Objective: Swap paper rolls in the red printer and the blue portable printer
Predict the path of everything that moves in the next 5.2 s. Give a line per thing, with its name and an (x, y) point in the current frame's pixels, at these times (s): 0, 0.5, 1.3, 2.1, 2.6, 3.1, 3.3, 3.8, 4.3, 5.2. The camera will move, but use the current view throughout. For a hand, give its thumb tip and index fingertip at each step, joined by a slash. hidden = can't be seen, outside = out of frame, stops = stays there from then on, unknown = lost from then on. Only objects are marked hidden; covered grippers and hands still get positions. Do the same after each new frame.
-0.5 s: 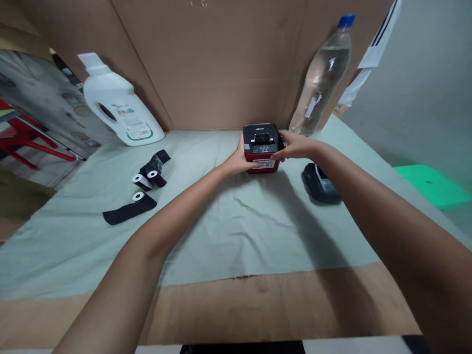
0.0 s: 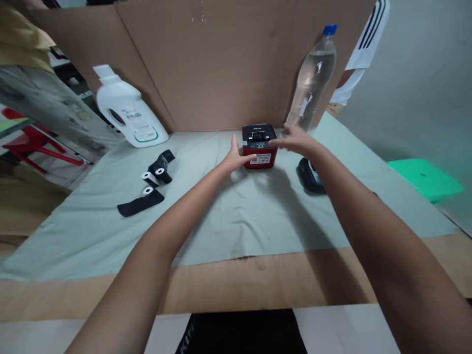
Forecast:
blue portable printer: (309, 176) (321, 176) (205, 212) (211, 214) stops
left hand: (257, 160)/(240, 133) (325, 199)/(305, 161) (214, 231)/(203, 190) (219, 237)/(207, 199) (219, 237)/(207, 202) (219, 240)/(205, 205) stops

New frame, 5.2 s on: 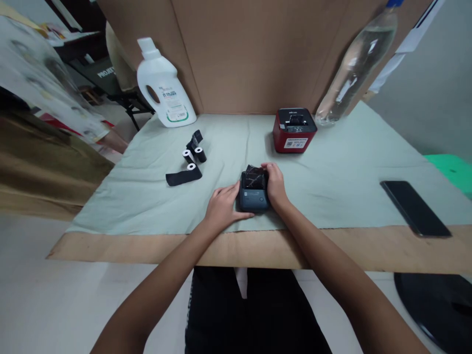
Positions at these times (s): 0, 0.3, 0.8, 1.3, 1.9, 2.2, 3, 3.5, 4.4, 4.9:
black paper roll with white core: hidden hidden hidden hidden hidden hidden (255, 183) (254, 179) (252, 172) (242, 175)
right hand: (268, 163)/(262, 168) (271, 165)/(267, 169) (271, 165)/(270, 165) (268, 171)/(264, 165) (269, 164)/(269, 153) (264, 157)/(259, 146) (254, 182)/(250, 184) (260, 180)/(256, 180) (246, 180)/(252, 171) (241, 179)/(233, 167)

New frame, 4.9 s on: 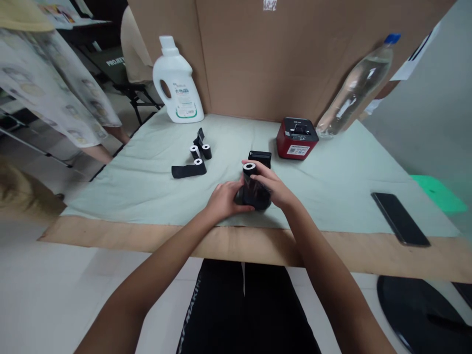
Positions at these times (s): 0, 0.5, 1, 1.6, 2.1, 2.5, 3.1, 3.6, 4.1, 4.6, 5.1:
blue portable printer: (258, 194) (259, 184) (258, 186) (258, 184) (259, 177) (260, 168) (260, 168) (260, 168) (260, 168) (259, 187) (259, 189)
black paper roll with white core: (250, 173) (201, 171) (188, 185) stops
black paper roll with white core: (200, 166) (200, 166) (200, 166) (198, 168) (243, 169) (248, 182) (248, 183) (253, 175) (258, 176) (258, 181) hidden
left hand: (253, 207)/(248, 187) (247, 202)/(243, 181) stops
right hand: (249, 176)/(241, 165) (195, 180)/(196, 169) (187, 189)/(182, 179) (204, 169)/(193, 163) (252, 177)/(242, 166) (254, 190)/(248, 179) (254, 186)/(252, 179) (258, 181)/(258, 175) (260, 179)/(261, 172) (265, 174)/(271, 169) (269, 180)/(270, 171)

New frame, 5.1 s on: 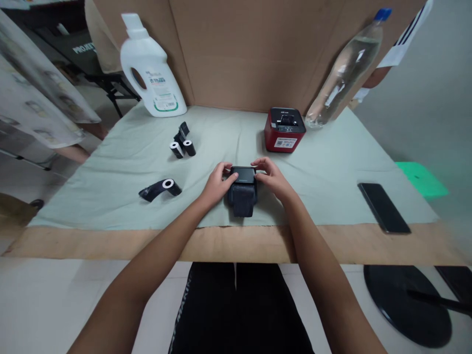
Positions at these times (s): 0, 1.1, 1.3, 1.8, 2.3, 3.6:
blue portable printer: (243, 187) (240, 185) (240, 182) (266, 175) (325, 162) (326, 163)
left hand: (236, 174)/(234, 168) (229, 180)/(233, 158) (223, 171)/(230, 156) (225, 170)/(231, 157) (227, 173)/(234, 159) (277, 121)/(277, 123)
right hand: (254, 177)/(255, 166) (232, 191)/(252, 174) (223, 188)/(259, 166) (254, 180)/(270, 170) (316, 162)/(329, 156) (300, 123)/(293, 127)

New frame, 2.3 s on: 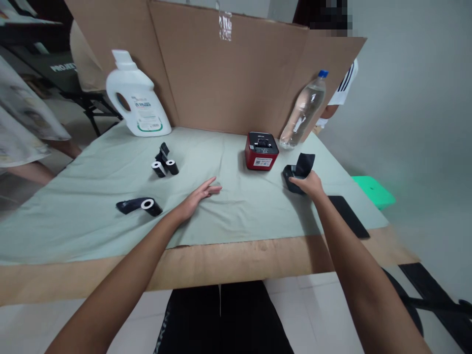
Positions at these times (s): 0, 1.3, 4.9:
red printer with black lid: (262, 151) (262, 152) (234, 199)
left hand: (209, 190)/(216, 176) (255, 143)/(255, 144) (216, 200)/(216, 179)
right hand: (290, 178)/(301, 173) (274, 145)/(268, 148) unknown

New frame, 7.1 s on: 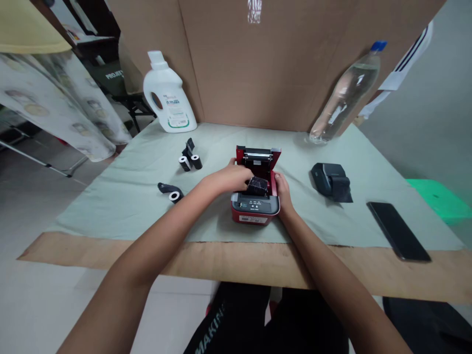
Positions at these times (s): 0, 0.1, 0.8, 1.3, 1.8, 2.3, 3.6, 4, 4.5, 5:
black paper roll with white core: (257, 185) (256, 188) (188, 158) (183, 172) (188, 173) stops
black paper roll with white core: (196, 161) (196, 161) (196, 161) (196, 161) (196, 162) (200, 153) (258, 187) stops
left hand: (243, 185)/(247, 191) (245, 187)/(254, 193) (192, 164)/(189, 152) (189, 178)/(182, 172) (195, 164)/(191, 157) (199, 161)/(201, 158) (263, 191)/(261, 188) (261, 189)/(263, 183) (260, 186)/(261, 180) (258, 189)/(261, 187)

